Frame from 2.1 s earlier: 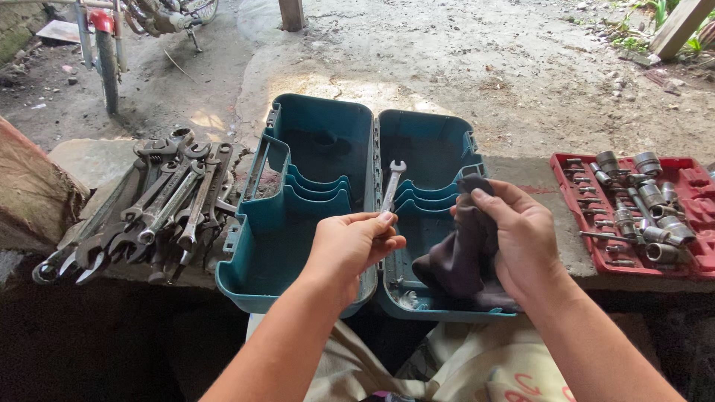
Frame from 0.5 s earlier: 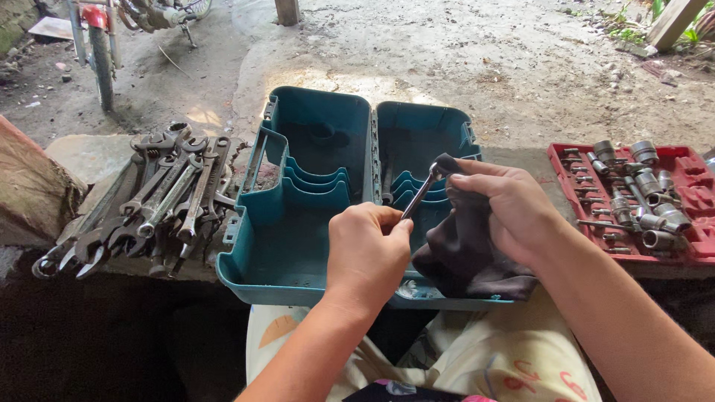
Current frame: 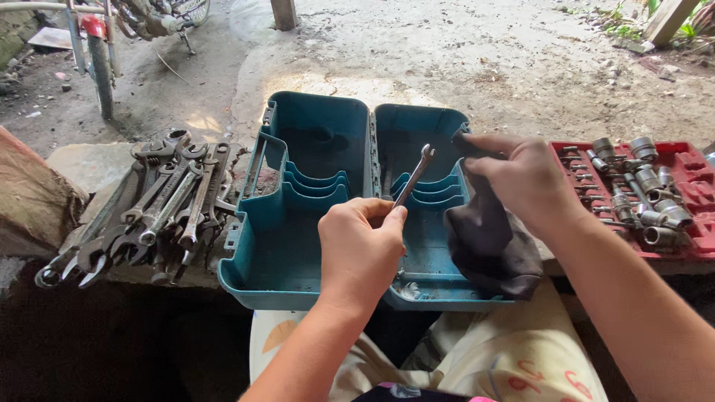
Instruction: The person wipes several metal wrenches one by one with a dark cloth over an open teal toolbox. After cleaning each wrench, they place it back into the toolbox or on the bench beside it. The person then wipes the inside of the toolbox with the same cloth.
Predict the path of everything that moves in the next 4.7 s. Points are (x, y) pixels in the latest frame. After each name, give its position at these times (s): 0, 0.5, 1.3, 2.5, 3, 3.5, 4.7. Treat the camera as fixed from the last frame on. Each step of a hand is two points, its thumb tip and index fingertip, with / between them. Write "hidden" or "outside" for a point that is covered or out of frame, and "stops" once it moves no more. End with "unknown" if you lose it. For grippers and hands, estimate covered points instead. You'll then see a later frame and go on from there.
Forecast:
small silver combination wrench: (411, 182) (416, 186) (416, 186) (430, 198) (429, 197) (434, 202) (435, 204)
dark cloth: (487, 237) (471, 239) (451, 254) (463, 240) (448, 257) (462, 248) (466, 249)
left hand: (401, 208)/(399, 210) (404, 212)/(403, 209) (409, 206)/(416, 213) (408, 214)/(420, 211) (418, 221)/(421, 211) (423, 228)/(421, 218) (430, 226)/(428, 217)
right hand: (469, 166)/(458, 143) (466, 168)/(449, 154) (433, 213)/(421, 188) (458, 195)/(449, 174) (433, 225)/(425, 198) (462, 197)/(459, 171) (463, 198)/(456, 171)

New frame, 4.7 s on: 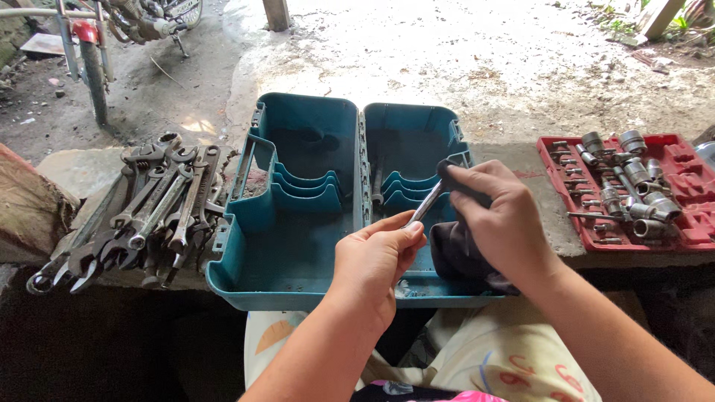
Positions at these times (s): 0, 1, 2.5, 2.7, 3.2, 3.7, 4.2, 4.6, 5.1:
small silver combination wrench: (427, 202) (428, 191) (424, 197) (423, 199) (422, 200) (423, 195) (412, 195) (404, 188) (423, 173)
dark cloth: (459, 246) (471, 239) (450, 243) (441, 248) (445, 251) (452, 243) (447, 248) (440, 250) (435, 252)
left hand: (422, 224)/(421, 215) (410, 217)/(408, 206) (403, 212)/(407, 217) (404, 215)/(408, 219) (412, 218)/(416, 215) (415, 212)/(413, 205) (407, 209)/(406, 206) (383, 161)/(386, 174) (423, 203)/(421, 203)
right hand: (454, 195)/(447, 169) (476, 184)/(469, 159) (449, 191)/(443, 165) (432, 212)/(428, 188) (437, 202)/(431, 180) (445, 189)/(438, 162) (440, 199)/(431, 176) (421, 220)/(417, 192) (433, 202)/(425, 194)

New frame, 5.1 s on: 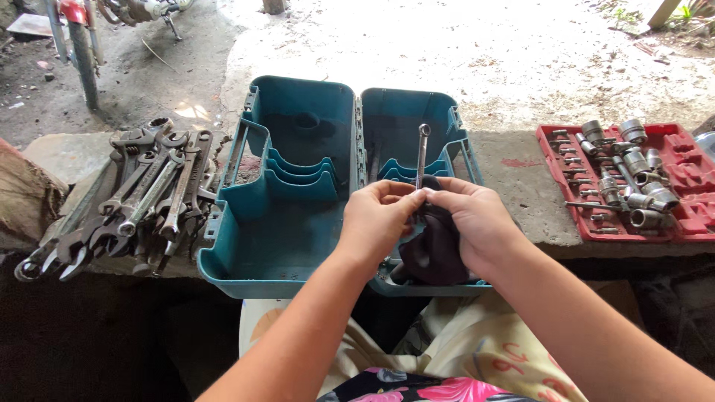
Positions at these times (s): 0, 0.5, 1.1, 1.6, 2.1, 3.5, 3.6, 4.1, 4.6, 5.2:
small silver combination wrench: (421, 163) (413, 184) (425, 188) (428, 190) (421, 194) (423, 188) (419, 190) (415, 189) (423, 186) (423, 181)
dark cloth: (432, 243) (445, 240) (455, 235) (455, 236) (452, 236) (451, 243) (448, 241) (440, 245) (452, 234) (453, 234)
left hand: (421, 194)/(418, 194) (416, 202)/(413, 205) (428, 210)/(423, 207) (429, 210)/(424, 202) (419, 216)/(417, 210) (413, 201)/(430, 209) (413, 198)/(423, 210) (406, 201)/(427, 209) (414, 200)/(434, 205) (411, 196)/(424, 202)
right hand: (431, 192)/(423, 184) (444, 187)/(432, 173) (447, 171)/(442, 153) (449, 172)/(442, 155) (438, 177)/(431, 161) (439, 174)/(432, 157) (435, 174)/(428, 155) (424, 202)/(414, 182) (447, 166)/(442, 150) (453, 170)/(447, 153)

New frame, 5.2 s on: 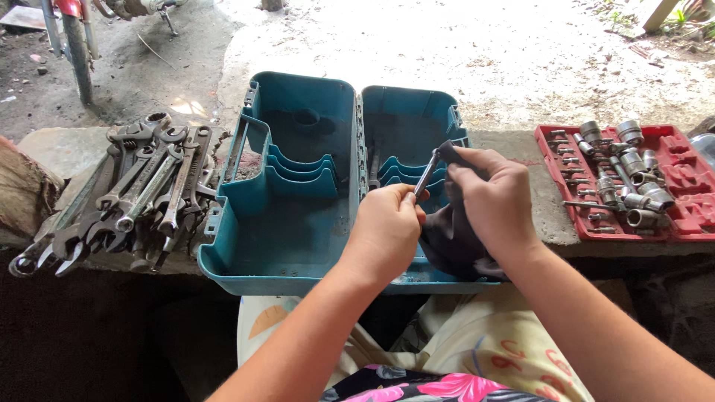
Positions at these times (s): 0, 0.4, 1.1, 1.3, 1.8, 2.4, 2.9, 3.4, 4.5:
small silver combination wrench: (425, 179) (423, 178) (420, 184) (425, 182) (417, 183) (423, 184) (408, 160) (130, 154) hidden
dark cloth: (454, 232) (461, 232) (455, 232) (457, 230) (445, 239) (460, 233) (427, 234) (430, 244) (466, 243)
left hand: (413, 193)/(426, 199) (408, 192)/(421, 200) (403, 196)/(427, 206) (410, 197)/(432, 200) (404, 189)/(420, 198) (405, 199)/(415, 210) (391, 176)/(405, 189) (123, 161)/(119, 154) (374, 167)/(368, 171)
right hand: (455, 168)/(449, 151) (451, 166)/(440, 153) (446, 172)/(437, 154) (458, 163)/(449, 146) (431, 186)/(422, 167) (457, 159)/(446, 161) (429, 166)/(418, 173) (439, 182)/(432, 187) (493, 182)/(484, 181)

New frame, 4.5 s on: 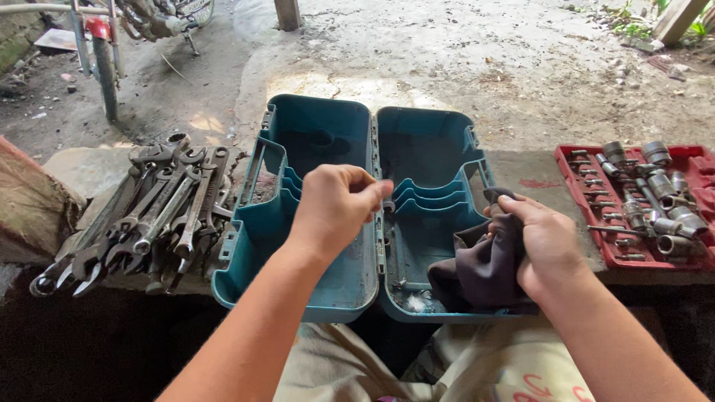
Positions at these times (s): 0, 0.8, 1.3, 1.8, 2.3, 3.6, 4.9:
dark cloth: (480, 264) (476, 267) (472, 268) (473, 273) (475, 273) (467, 263) (465, 266)
dark flat metal wrench: hidden hidden hidden hidden (398, 142) (444, 211) (435, 216)
left hand: (386, 188)/(379, 192) (384, 209)/(384, 190) (376, 198)/(373, 187) (379, 189)/(374, 172) (396, 169)/(385, 158) (432, 211)/(446, 228) (429, 215)/(446, 234)
right hand: (507, 201)/(498, 199) (495, 211)/(484, 208) (491, 214)/(481, 211) (491, 220)/(481, 218) (493, 220)/(484, 217) (467, 199)/(463, 185) (462, 212)/(457, 197)

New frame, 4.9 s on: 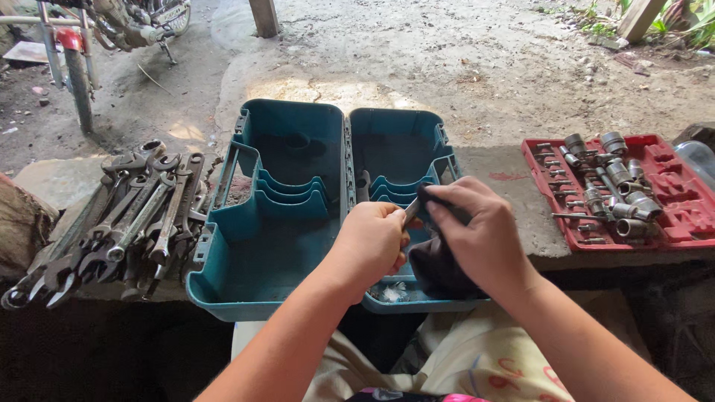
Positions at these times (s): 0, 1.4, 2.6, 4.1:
dark cloth: (439, 259) (454, 247) (464, 244) (446, 255)
dark flat metal wrench: (410, 212) (418, 202) (424, 184) (412, 212)
left hand: (403, 211)/(421, 229) (400, 215)/(409, 222) (415, 202)/(422, 207) (402, 211)/(427, 222)
right hand: (434, 207)/(430, 193) (450, 184)/(440, 182) (452, 171)/(448, 159) (436, 202)/(428, 186)

